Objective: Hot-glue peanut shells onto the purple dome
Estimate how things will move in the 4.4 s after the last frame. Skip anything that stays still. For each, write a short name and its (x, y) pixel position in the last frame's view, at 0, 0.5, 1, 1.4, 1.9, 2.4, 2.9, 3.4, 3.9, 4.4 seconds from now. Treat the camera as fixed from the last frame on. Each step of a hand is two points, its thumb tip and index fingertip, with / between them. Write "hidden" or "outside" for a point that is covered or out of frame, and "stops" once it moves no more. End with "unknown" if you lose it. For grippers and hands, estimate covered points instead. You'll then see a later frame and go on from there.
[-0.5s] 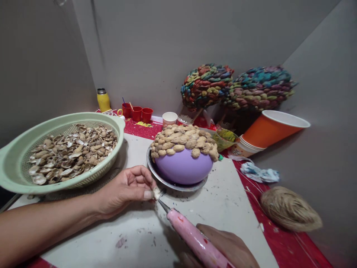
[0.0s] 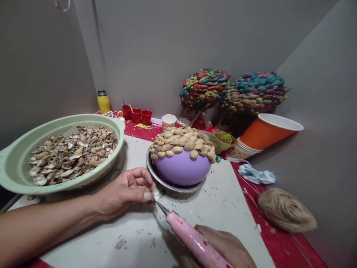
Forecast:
peanut shell half: (156, 195) (154, 215) (154, 221) (181, 168) hidden hidden hidden hidden (188, 151) (180, 152)
left hand: (153, 198)/(150, 186) (154, 221)/(148, 202) (157, 224)/(139, 201) (175, 172)/(178, 175) (184, 161)/(197, 162) (189, 157)/(194, 158) (189, 157)/(191, 157) (186, 156)/(190, 153) (173, 151)/(183, 140) (176, 152)/(175, 132)

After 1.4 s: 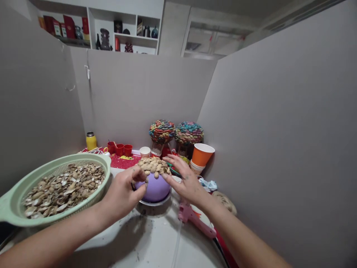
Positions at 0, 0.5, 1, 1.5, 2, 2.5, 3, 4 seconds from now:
peanut shell half: (146, 181) hidden hidden hidden hidden (153, 173) stops
left hand: (145, 185)/(146, 185) (153, 180)/(159, 179) (155, 177)/(158, 178) (155, 178)/(157, 178) (154, 177)/(156, 175) (146, 175)/(149, 167) (149, 176)/(147, 163) (150, 175)/(149, 165)
right hand: (165, 174)/(163, 160) (160, 172)/(156, 159) (161, 172)/(157, 160) (161, 173)/(157, 161) (160, 173)/(157, 162) (158, 176)/(157, 162) stops

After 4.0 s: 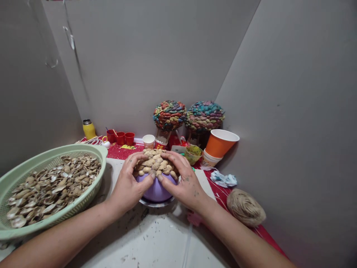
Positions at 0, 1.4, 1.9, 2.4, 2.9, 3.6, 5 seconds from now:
pink hot glue gun: (195, 218) (195, 218) (195, 218) (195, 218) (195, 218) hidden (196, 210)
left hand: (151, 173)/(149, 160) (144, 160)/(146, 151) (147, 164)/(146, 151) (148, 165)/(147, 151) stops
right hand: (161, 174)/(160, 157) (157, 178)/(153, 174) (155, 178)/(151, 178) (154, 178)/(151, 179) (157, 177)/(153, 178) (158, 187)/(150, 184) (206, 225)/(202, 219)

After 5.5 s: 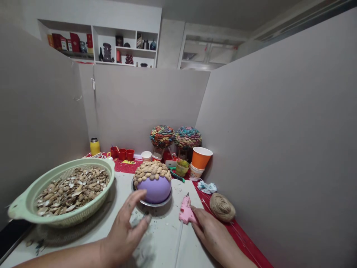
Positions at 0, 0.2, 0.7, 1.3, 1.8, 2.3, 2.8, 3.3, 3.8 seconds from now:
pink hot glue gun: (187, 212) (188, 215) (227, 205) (192, 182) (196, 187) (198, 189) stops
peanut shell half: (152, 178) (152, 178) (152, 178) (152, 178) (154, 181) (154, 179) (155, 176) (154, 176) (160, 175)
left hand: (146, 217)/(146, 194) (142, 198)/(131, 176) (141, 186)/(128, 170) (135, 179)/(131, 172) (132, 179)/(136, 174) unknown
right hand: (194, 220)/(189, 209) (194, 221)/(191, 210) (208, 200)/(204, 197) (181, 179)/(178, 174) (187, 182)/(180, 179) (186, 185)/(183, 178) (186, 185)/(182, 181) stops

